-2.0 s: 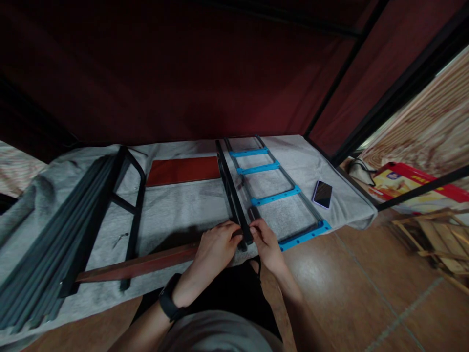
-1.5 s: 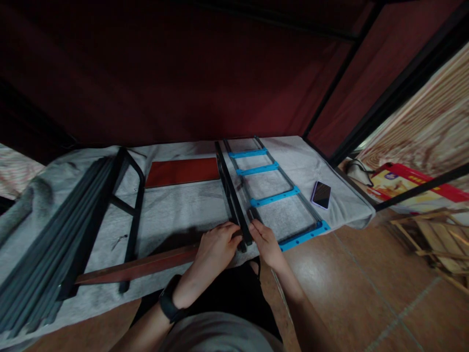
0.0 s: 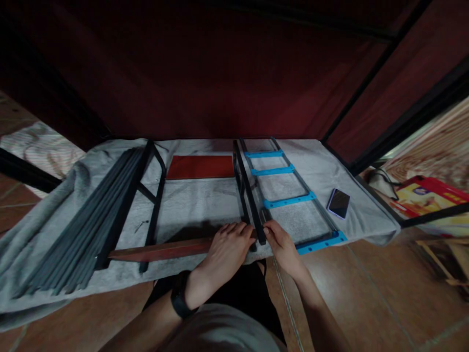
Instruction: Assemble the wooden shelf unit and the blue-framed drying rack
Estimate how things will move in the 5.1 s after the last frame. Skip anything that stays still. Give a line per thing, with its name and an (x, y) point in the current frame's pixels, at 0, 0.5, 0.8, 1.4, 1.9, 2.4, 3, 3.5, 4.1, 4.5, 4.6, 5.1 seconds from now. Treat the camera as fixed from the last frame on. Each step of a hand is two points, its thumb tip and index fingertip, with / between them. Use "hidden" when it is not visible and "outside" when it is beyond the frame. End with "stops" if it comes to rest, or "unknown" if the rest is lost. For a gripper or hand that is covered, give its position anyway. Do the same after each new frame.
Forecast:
black metal shelf frame with attached wooden board: (178, 249) (182, 252) (182, 251) (177, 251) (173, 251) (169, 250) (161, 249) (157, 250) stops
left hand: (250, 239)/(253, 234) (246, 242)/(249, 235) (243, 242)/(250, 232) (249, 240)/(255, 222) (250, 235)/(262, 230) (252, 234)/(262, 229) (249, 229)/(261, 223) (248, 228)/(258, 224) (249, 230)/(259, 225) (249, 230)/(259, 226) stops
right hand: (265, 230)/(262, 235) (264, 231)/(263, 236) (265, 233)/(262, 237) (267, 229)/(263, 237) (261, 247)/(255, 245) (258, 241)/(256, 243) (255, 239)/(251, 239) (255, 238)/(251, 239) (257, 238)/(251, 242) (256, 238)/(252, 241) stops

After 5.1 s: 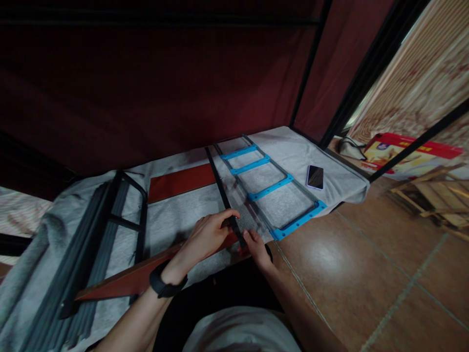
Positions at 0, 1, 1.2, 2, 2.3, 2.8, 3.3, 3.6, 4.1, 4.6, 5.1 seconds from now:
black metal shelf frame with attached wooden board: (149, 273) (150, 273) (151, 274) (152, 274) (151, 274) (152, 275) (152, 275) (151, 275) (152, 274) (157, 274) (163, 270)

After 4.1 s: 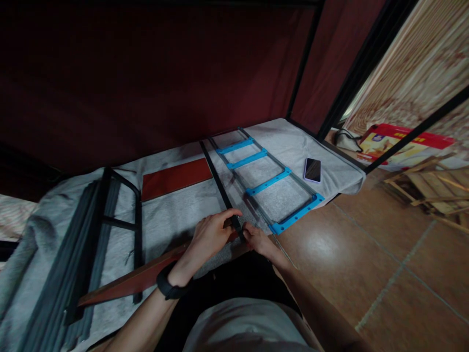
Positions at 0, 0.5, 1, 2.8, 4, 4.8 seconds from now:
black metal shelf frame with attached wooden board: (150, 275) (155, 274) (162, 270) (188, 260) (171, 268) (193, 260)
left hand: (234, 229)/(242, 216) (231, 227)/(243, 215) (230, 228)/(244, 214) (252, 242)/(247, 227) (252, 243)/(248, 221) (52, 305)/(79, 289)

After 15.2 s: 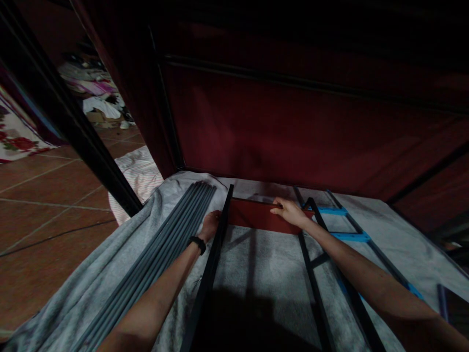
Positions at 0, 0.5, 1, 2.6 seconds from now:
small metal screw: hidden hidden (203, 280) (222, 203)

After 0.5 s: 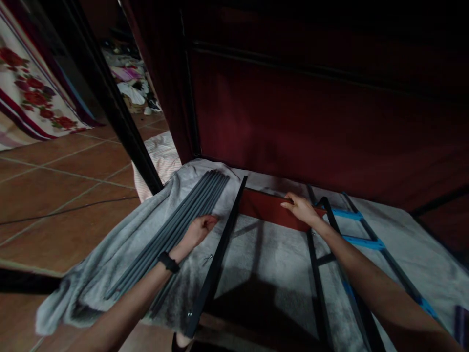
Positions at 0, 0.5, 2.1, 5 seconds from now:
black metal shelf frame with attached wooden board: (264, 318) (264, 318) (264, 318) (274, 289)
small metal screw: hidden (213, 257) (236, 191) hidden
left hand: (217, 224)/(218, 225) (208, 262)/(213, 260) (234, 188)/(231, 188) (240, 186)/(239, 191)

